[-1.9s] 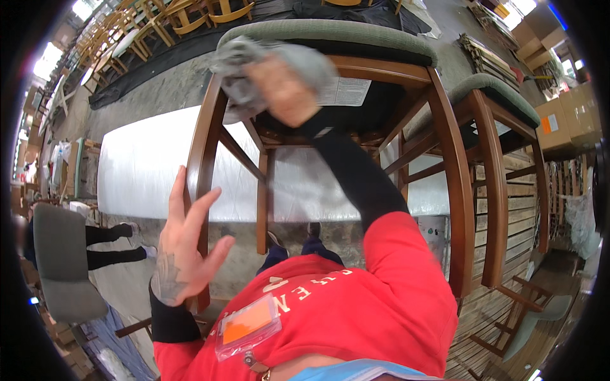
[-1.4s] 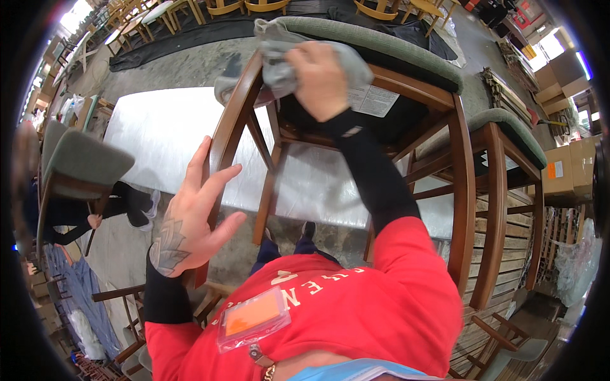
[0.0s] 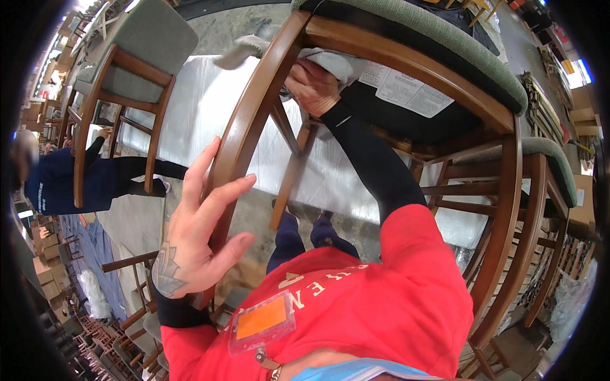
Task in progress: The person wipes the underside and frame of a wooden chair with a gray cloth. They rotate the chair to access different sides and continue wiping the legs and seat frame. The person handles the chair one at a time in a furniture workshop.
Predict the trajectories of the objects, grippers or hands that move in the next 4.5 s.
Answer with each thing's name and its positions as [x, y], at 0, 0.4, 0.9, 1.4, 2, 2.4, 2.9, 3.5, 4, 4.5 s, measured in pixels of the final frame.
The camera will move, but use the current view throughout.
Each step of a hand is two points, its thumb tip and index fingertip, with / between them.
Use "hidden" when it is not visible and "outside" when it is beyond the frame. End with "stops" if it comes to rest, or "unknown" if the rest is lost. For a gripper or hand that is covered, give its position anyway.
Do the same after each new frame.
gray cloth: [324, 65] [322, 88] [319, 118] [356, 127] [416, 153] [380, 135] [413, 153] [395, 151] [407, 144] [357, 141]
left hand: [243, 239]/[248, 181] [238, 233]/[250, 181] [241, 241]/[245, 182] [247, 246]/[256, 180] [243, 233]/[244, 168] [252, 242]/[244, 168] [244, 242]/[241, 169] [248, 236]/[247, 170] [240, 237]/[245, 177] [241, 241]/[245, 180]
right hand: [292, 83]/[274, 72] [292, 102]/[279, 89] [312, 129]/[298, 116] [345, 146]/[336, 134] [407, 160]/[423, 153] [371, 127]/[373, 135] [429, 155]/[425, 157] [362, 135]/[386, 135] [396, 153]/[404, 138] [371, 151]/[372, 131]

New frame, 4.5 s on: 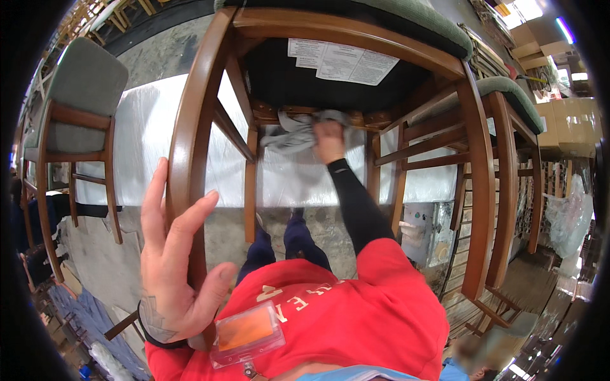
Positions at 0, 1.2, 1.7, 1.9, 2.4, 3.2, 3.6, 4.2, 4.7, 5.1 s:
gray cloth: [300, 132] [367, 124] [359, 123] [354, 129] [358, 133] [322, 134] [266, 106] [271, 150] [262, 119] [263, 127]
left hand: [224, 263]/[206, 200] [223, 256]/[205, 192] [226, 250]/[202, 185] [221, 250]/[204, 189] [217, 251]/[205, 187] [224, 244]/[208, 185] [224, 248]/[207, 191] stops
right hand: [317, 138]/[312, 119] [362, 135]/[368, 114] [360, 131]/[369, 115] [363, 132]/[372, 114] [365, 133]/[368, 124] [321, 144]/[333, 123] [253, 125]/[257, 102] [268, 140]/[270, 134] [273, 108]/[278, 106] [261, 122]/[265, 123]

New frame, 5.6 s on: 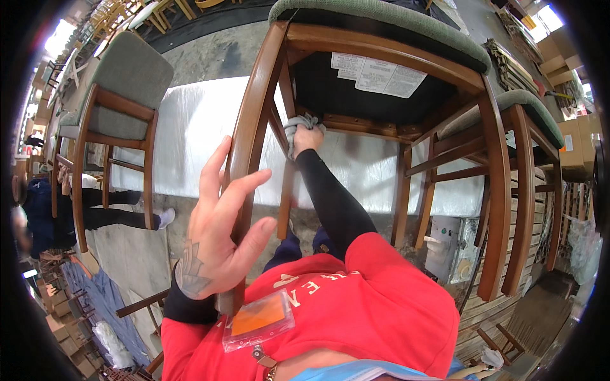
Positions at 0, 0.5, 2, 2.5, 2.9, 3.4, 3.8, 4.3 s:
gray cloth: [301, 127] [293, 42] [315, 13] [320, 12] [331, 11] [308, 17] [318, 27] [310, 27]
left hand: [265, 221]/[262, 174] [259, 209]/[257, 169] [293, 191]/[283, 149] [65, 253]/[55, 263] [68, 228]/[62, 238] [66, 215]/[62, 204] [163, 358]/[166, 370] outside
right hand: [302, 123]/[305, 120] [309, 56]/[298, 41] [318, 35]/[320, 16] [333, 26]/[334, 12] [338, 26]/[345, 10] [304, 39]/[308, 29] [313, 47]/[316, 35] [299, 52]/[305, 27]

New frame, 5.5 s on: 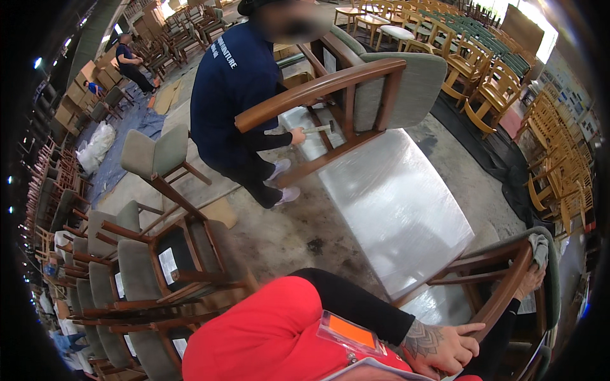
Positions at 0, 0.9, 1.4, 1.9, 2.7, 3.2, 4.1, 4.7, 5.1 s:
gray cloth: [539, 250] [541, 257] [541, 257] [541, 256] [534, 247] [532, 240] [530, 275] [540, 314] [525, 256]
left hand: [436, 380]/[445, 372] [451, 375]/outside outside [446, 380]/outside [431, 380]/[438, 368] [458, 375]/[471, 357] [459, 379]/[469, 362] [451, 378]/[469, 362] [451, 374]/[469, 360]
right hand: [529, 260]/[536, 256] [531, 266]/[539, 264] [531, 267]/[540, 266] [531, 265]/[541, 265] [519, 274]/[535, 257] [523, 263]/[535, 250] [536, 275]/[546, 266] [537, 311]/[546, 314] [521, 272]/[528, 266]

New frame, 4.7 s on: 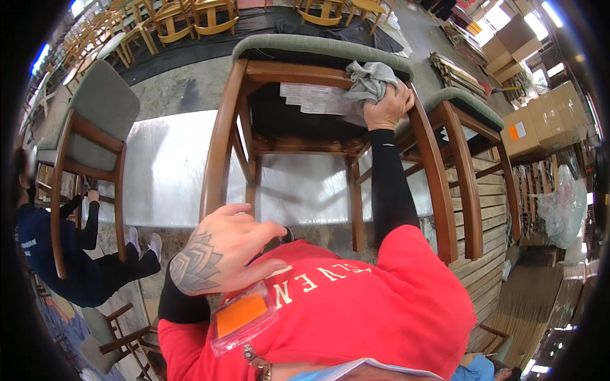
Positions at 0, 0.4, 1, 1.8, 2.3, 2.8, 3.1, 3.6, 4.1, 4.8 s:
gray cloth: [369, 82] [256, 78] [323, 83] [349, 118] [356, 114] [374, 112] [359, 116] [372, 125] [368, 128] [367, 114]
left hand: [279, 267]/[278, 235] [271, 266]/[273, 234] [262, 263]/[267, 233] [263, 264]/[267, 233] [256, 256]/[263, 229] [257, 256]/[263, 228] [258, 256]/[263, 227] [266, 251]/[268, 222] [268, 251]/[269, 222] [261, 258]/[263, 225]
right hand: [358, 84]/[377, 74] [274, 91]/[274, 77] [339, 93]/[347, 78] [375, 106]/[369, 97] [375, 104]/[376, 100] [383, 103]/[386, 104] [376, 98]/[381, 95] [388, 112]/[385, 109] [385, 111]/[386, 113] [388, 101]/[392, 101]

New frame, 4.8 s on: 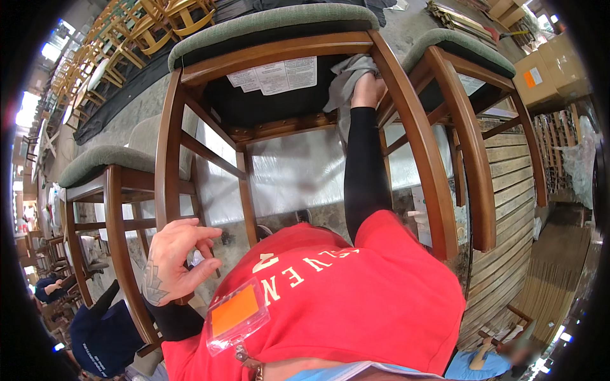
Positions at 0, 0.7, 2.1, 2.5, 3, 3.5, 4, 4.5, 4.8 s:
gray cloth: [349, 78] [356, 80] [222, 111] [222, 107] [223, 107] [224, 101] [251, 128] [325, 123] [240, 138]
left hand: [220, 265]/[215, 234] [220, 265]/[215, 235] [237, 266]/[229, 236] [237, 267]/[229, 236] [239, 267]/[231, 238] [234, 265]/[225, 233] [233, 273]/[224, 238] [238, 276]/[231, 239] [235, 282]/[231, 242]
right hand: [369, 59]/[377, 57] [361, 64]/[383, 61] [223, 91]/[224, 80] [224, 83]/[224, 79] [227, 88]/[229, 89] [226, 78]/[228, 78] [245, 142]/[239, 136] [320, 124]/[333, 107] [237, 144]/[239, 120]

